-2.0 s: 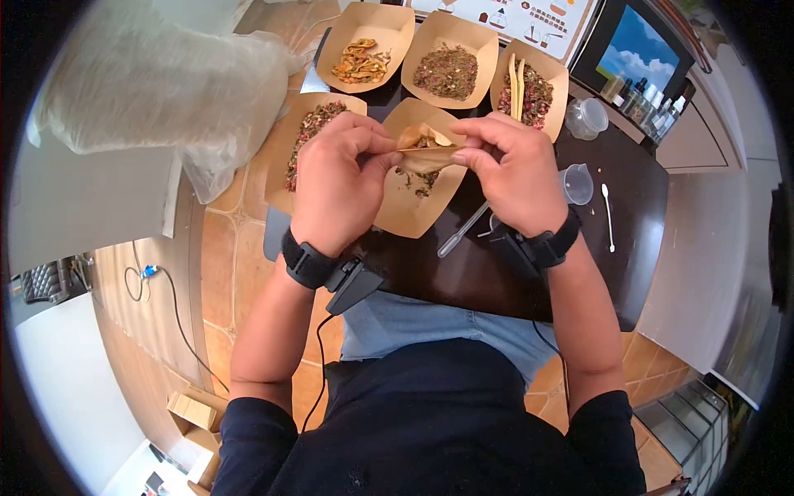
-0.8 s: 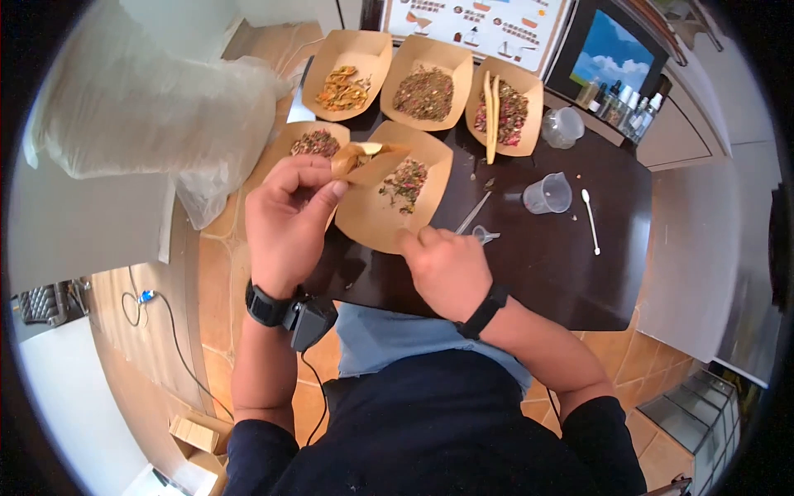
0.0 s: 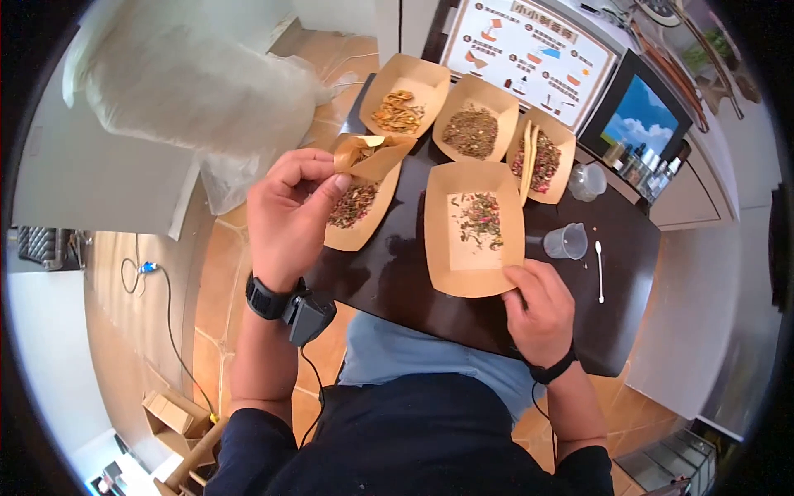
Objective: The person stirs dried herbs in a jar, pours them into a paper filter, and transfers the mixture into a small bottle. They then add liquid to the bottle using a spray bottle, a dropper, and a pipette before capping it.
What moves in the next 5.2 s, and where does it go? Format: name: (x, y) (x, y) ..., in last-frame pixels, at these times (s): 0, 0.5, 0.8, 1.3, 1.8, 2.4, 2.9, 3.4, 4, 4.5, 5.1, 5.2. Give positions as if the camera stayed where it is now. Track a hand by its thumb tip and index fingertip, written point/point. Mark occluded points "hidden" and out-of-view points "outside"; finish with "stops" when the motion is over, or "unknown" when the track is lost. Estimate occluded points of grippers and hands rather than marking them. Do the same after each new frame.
brown paper filter: (372, 155) (333, 165) (319, 162) (289, 172) (285, 172) (335, 189) (452, 218) (443, 211) (398, 220) (399, 216) (420, 198) (418, 203)
kraft paper tray with a few herbs: (474, 229) (446, 228) (405, 224) (364, 217) (354, 219) (455, 228) (428, 226) stops
left hand: (342, 180)/(343, 171) (306, 188)/(306, 182) (302, 189)/(299, 179) (293, 191)/(290, 187) (293, 193)/(290, 186) (341, 208)/(339, 197) (422, 232)/(420, 226) (418, 241)/(408, 226) (377, 271)/(373, 257) (351, 263)/(346, 246) (342, 270)/(353, 245) (341, 269)/(353, 245)
right hand: (511, 288)/(513, 270) (499, 288)/(487, 272) (471, 276)/(449, 262) (431, 250)/(391, 236) (420, 244)/(375, 234) (479, 282)/(475, 274) (473, 257)/(477, 222) (476, 228)/(476, 215) (437, 238)/(440, 203) (435, 240)/(437, 224) (461, 214)/(465, 209) (463, 214)/(466, 209)

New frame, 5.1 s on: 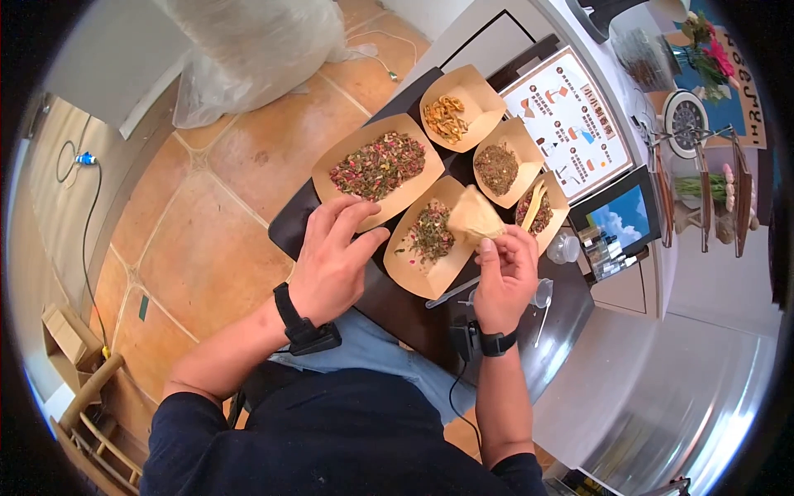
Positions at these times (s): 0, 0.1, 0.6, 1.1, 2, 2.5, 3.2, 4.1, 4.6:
brown paper filter: (474, 217) (470, 221) (508, 239) (533, 283) (579, 316) stops
left hand: (353, 252)/(382, 232) (351, 251)/(382, 232) (364, 255)/(389, 235) (372, 250)/(401, 241) (509, 311)/(527, 304) (492, 326)/(514, 315) (497, 323)/(510, 309) (490, 322)/(502, 312) (489, 321)/(499, 310)
right hand: (488, 242)/(492, 239) (490, 243)/(493, 239) (523, 250)/(518, 237) (540, 295)/(550, 263) (580, 323)/(590, 322) (591, 341)/(580, 358) (589, 338)/(579, 355) (588, 338)/(580, 353) (588, 338)/(583, 349)

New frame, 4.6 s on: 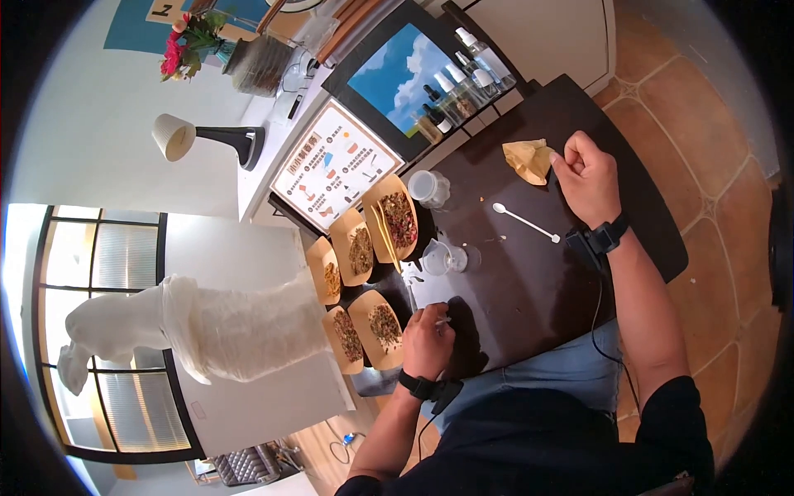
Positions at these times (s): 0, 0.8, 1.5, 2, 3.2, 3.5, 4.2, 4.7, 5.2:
small clear plastic funnel: (443, 321) (446, 318) (402, 324) (382, 347) (510, 168) (516, 161) (515, 159) (547, 166) (545, 165)
left hand: (443, 326)/(443, 309) (439, 327)/(437, 309) (398, 330)/(392, 314) (373, 354)/(372, 341) (518, 181)/(513, 174) (529, 173)/(516, 165) (519, 163)/(513, 161) (533, 171)/(522, 173) (529, 185)/(530, 177)
right hand: (557, 151)/(577, 163) (547, 164)/(556, 160) (549, 160)/(554, 161) (548, 161)/(553, 162) (549, 160)/(552, 157) (547, 162)/(550, 160) (554, 154)/(558, 153) stops

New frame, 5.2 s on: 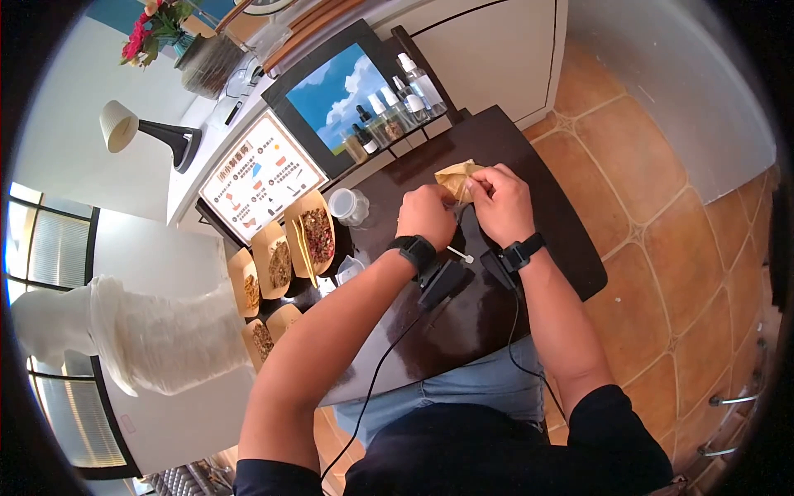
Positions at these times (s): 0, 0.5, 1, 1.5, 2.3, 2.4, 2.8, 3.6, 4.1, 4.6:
clear plastic pipette: (331, 346) (331, 346) (331, 346) (331, 346) (335, 328) (337, 329) (351, 354) (329, 269) (372, 231) (379, 234)
clear plastic measuring cup: (350, 270) (350, 270) (350, 270) (350, 270) (350, 270) (350, 270) (350, 270) (367, 272) (385, 247) (385, 245)
left hand: (446, 208)/(448, 200) (438, 191)/(434, 173) (309, 292)/(314, 306) (309, 347)/(304, 345) (335, 348)/(335, 354) (339, 349)/(338, 354) (343, 347)/(346, 359) (373, 280)/(346, 254) (392, 245)/(372, 229) (385, 245)/(369, 229)
right hand: (471, 183)/(476, 180) (471, 183)/(475, 179) (445, 242)/(454, 230) (448, 244)/(441, 237) (411, 295)/(411, 282) (391, 330)/(387, 317) (356, 375)/(337, 370) (326, 266)/(313, 249) (363, 233)/(370, 217) (373, 223)/(385, 219)

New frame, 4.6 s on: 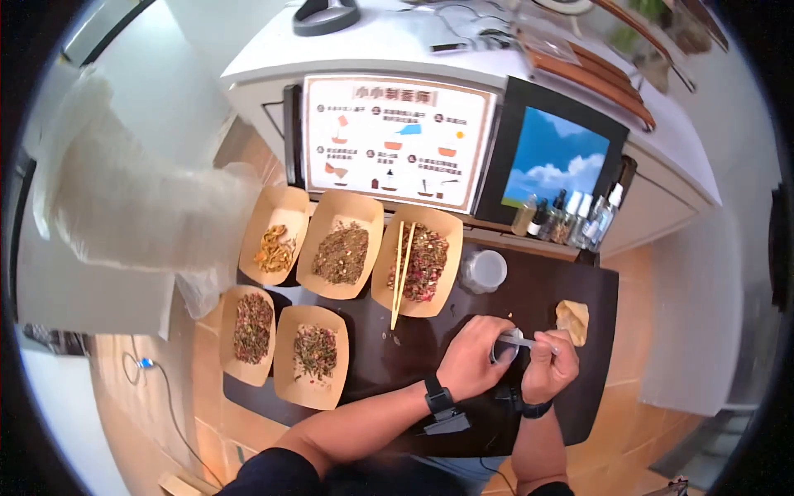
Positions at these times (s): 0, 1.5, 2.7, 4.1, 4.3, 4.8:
clear plastic measuring cup: (506, 346) (511, 346) (496, 336) (489, 335) stops
left hand: (510, 349)/(511, 328) (511, 357)/(514, 325) (504, 343)/(504, 320) (498, 339)/(498, 318) stops
right hand: (539, 341)/(539, 336) (556, 353)/(542, 340) (559, 349)/(532, 339) (530, 346)/(529, 340) stops

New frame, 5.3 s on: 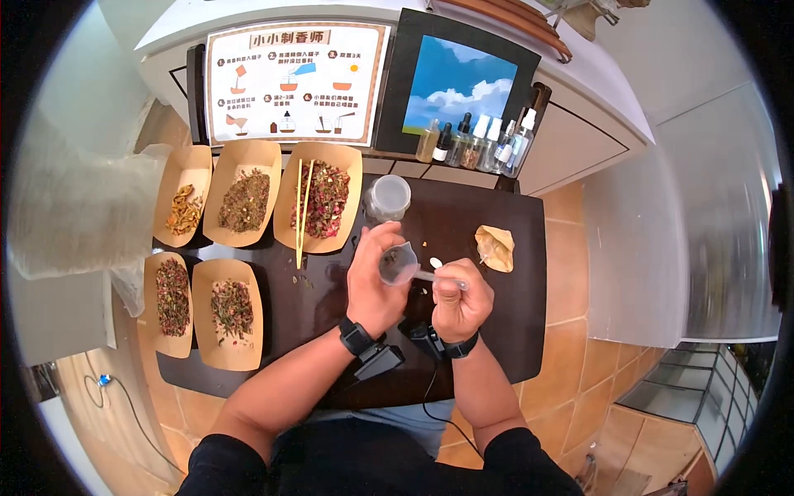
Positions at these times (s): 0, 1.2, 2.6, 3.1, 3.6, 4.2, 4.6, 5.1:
clear plastic pipette: (433, 278) (435, 266) (412, 233) (433, 257) (423, 235) (426, 274) stops
left hand: (411, 265)/(402, 242) (418, 271)/(398, 227) (421, 270)/(407, 235) (423, 271)/(413, 244) (406, 273)/(397, 236) (401, 275)/(402, 243) (392, 276)/(387, 225) (390, 296)/(391, 306)
right hand: (436, 283)/(438, 268) (502, 252)/(455, 254) (431, 256)/(437, 234) (427, 266)/(432, 244) (417, 276)/(422, 246) (418, 277)/(416, 246) (421, 273)/(428, 237) (539, 263)/(574, 240)

